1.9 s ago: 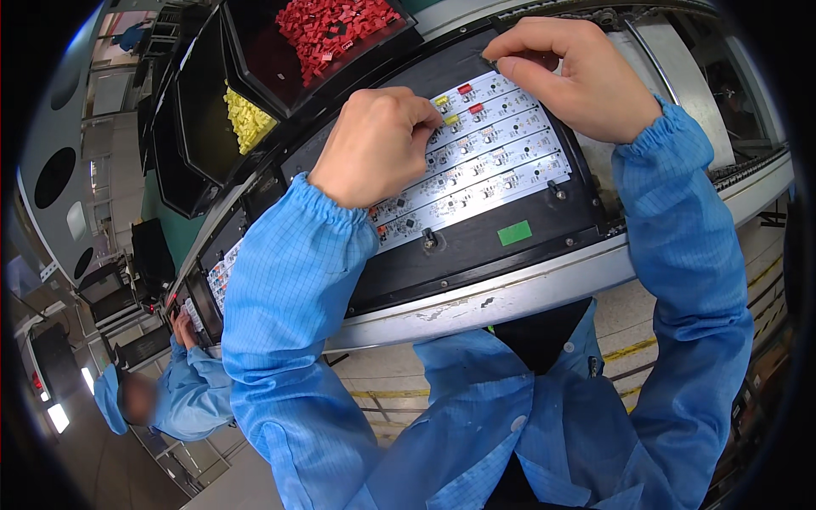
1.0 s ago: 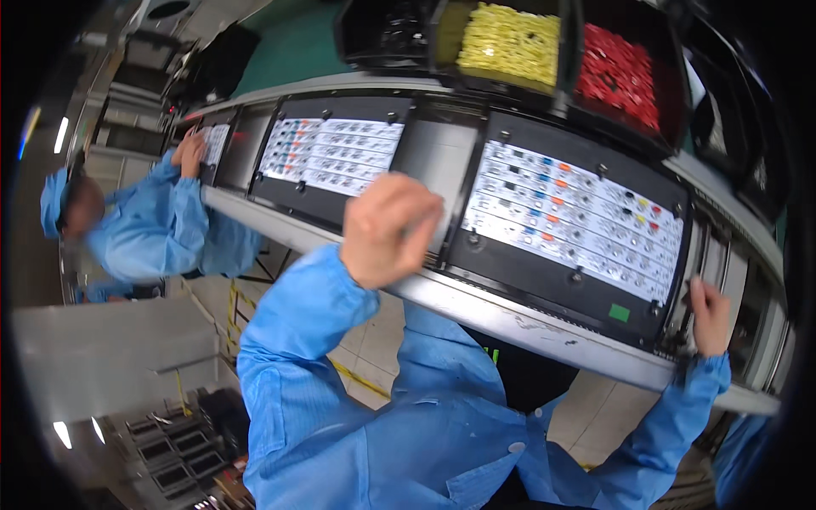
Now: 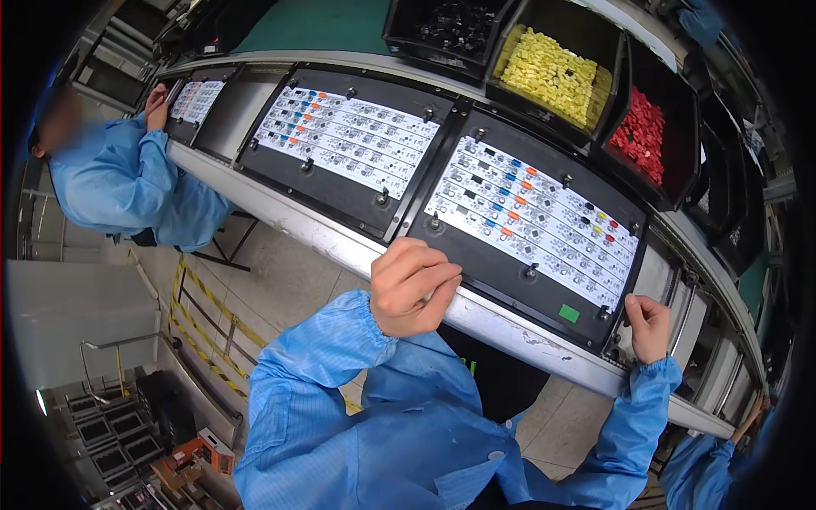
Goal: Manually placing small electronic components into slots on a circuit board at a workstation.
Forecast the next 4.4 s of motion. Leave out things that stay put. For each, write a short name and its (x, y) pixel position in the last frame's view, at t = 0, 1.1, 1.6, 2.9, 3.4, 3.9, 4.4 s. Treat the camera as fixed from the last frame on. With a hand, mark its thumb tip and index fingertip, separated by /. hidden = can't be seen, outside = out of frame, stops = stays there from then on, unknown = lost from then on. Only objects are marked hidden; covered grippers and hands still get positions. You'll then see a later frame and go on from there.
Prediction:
small red component: hidden hidden hidden hidden (628, 249) (605, 246) (604, 250)
left hand: (451, 276)/(459, 266) (433, 276)/(446, 270) (428, 278)/(440, 270) (530, 99)/(532, 93) (532, 86)/(529, 80) (538, 70)/(541, 66) (541, 51)/(537, 50)
right hand: (630, 299)/(624, 310) (674, 230)/(670, 216) (609, 127)/(615, 124) (640, 229)/(634, 215) (623, 258)/(620, 246) (609, 257)/(606, 244) (608, 262)/(604, 249)

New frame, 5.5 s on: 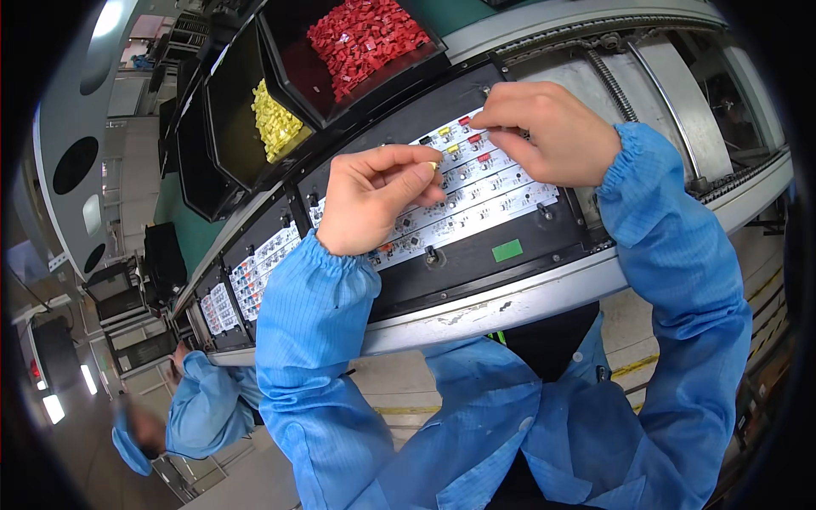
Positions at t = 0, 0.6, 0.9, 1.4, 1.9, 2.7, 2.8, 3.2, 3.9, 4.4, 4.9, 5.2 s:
small yellow component: (433, 166) (446, 157) (452, 152) (464, 144) (469, 139) (481, 153) stops
small yellow component: hidden hidden hidden hidden hidden hidden hidden hidden hidden (433, 212) (507, 127) (507, 155)
left hand: (430, 168)/(441, 161) (452, 170)/(465, 161) (452, 169)/(468, 160) (451, 141)/(449, 110) (242, 114)/(240, 98) (282, 119)/(281, 112) (280, 118)/(278, 111) (279, 115)/(278, 109) (231, 141)/(229, 131) (409, 214)/(418, 179) (261, 149)/(259, 131) (262, 144)/(261, 135)
right hand: (499, 136)/(482, 124) (495, 125)/(479, 112) (492, 124)/(479, 112) (491, 151)/(467, 135) (487, 142)/(473, 132) (505, 142)/(470, 137) (506, 142)/(472, 137) (506, 142)/(471, 133) (491, 140)/(463, 129) (442, 230)/(417, 208) (516, 137)/(495, 123) (527, 147)/(504, 145)

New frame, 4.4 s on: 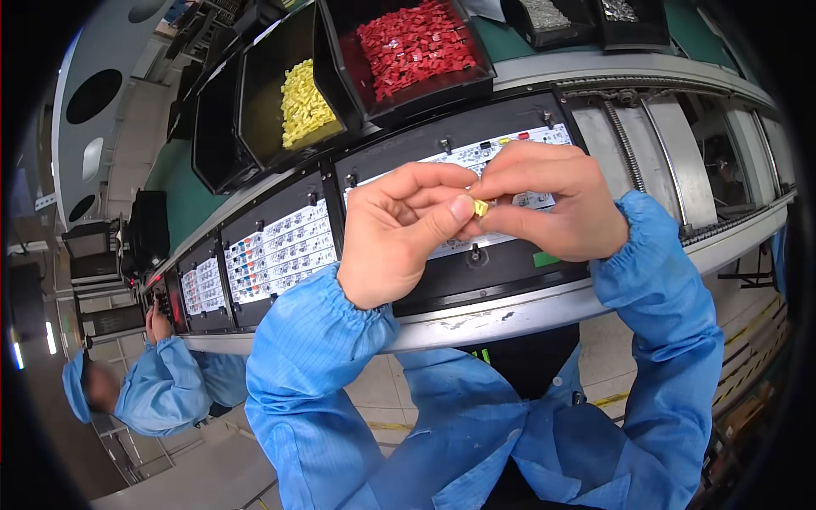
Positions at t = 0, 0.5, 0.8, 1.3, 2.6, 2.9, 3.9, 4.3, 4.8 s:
small yellow component: (481, 207) (548, 149) (534, 176) hidden hidden (534, 186) stops
small yellow component: hidden hidden hidden hidden (471, 225) (555, 199) (544, 204) stops
left hand: (462, 203)/(471, 176) (316, 113)/(316, 96) (291, 119)/(291, 110) (301, 116)/(295, 106) (457, 229)/(459, 204) (288, 118)/(289, 102) (292, 102)/(291, 92) (380, 83)/(389, 72) (382, 93)/(382, 92)
right hand: (486, 224)/(473, 198) (555, 159)/(541, 143) (555, 171)/(536, 165) (555, 183)/(542, 177) (484, 236)/(474, 213) (566, 208)/(557, 196) (570, 202)/(556, 188) (415, 62)/(421, 59) (392, 62)/(398, 59)

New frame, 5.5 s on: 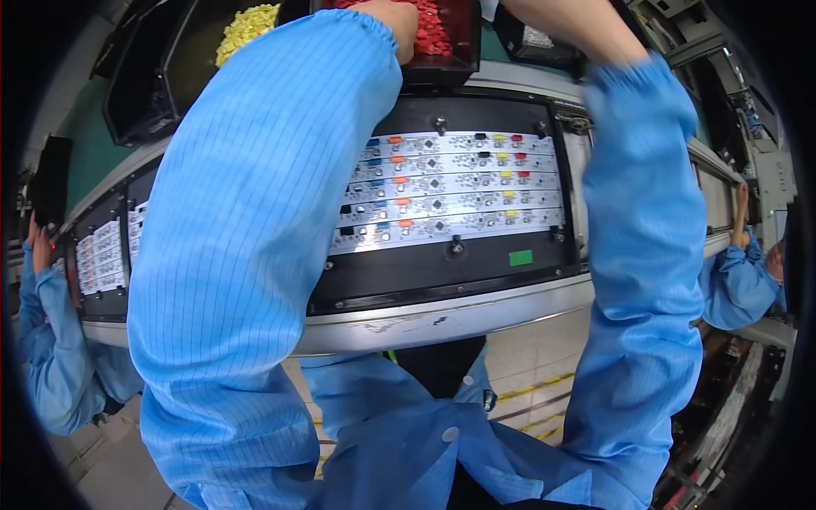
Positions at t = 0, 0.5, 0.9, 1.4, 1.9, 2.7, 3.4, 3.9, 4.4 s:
small red component: hidden (566, 179) (551, 176) (542, 183) (532, 194) stops
small red component: hidden hidden hidden hidden hidden hidden (567, 235) (547, 214) (545, 212)
left hand: (390, 48)/(390, 41) (393, 36)/(395, 31) (379, 32)/(379, 31) (385, 29)/(386, 27) (386, 26)/(383, 24) (443, 339)/(457, 317) (483, 336)/(490, 323) (481, 340)/(486, 331) (479, 341)/(485, 332)
right hand: outside (575, 174)/(562, 166) (559, 183)/(547, 169) (551, 193)/(547, 180) (542, 195)/(533, 165) (528, 270)/(537, 232) (573, 237)/(563, 225) (555, 220)/(550, 207) (555, 219)/(552, 211)

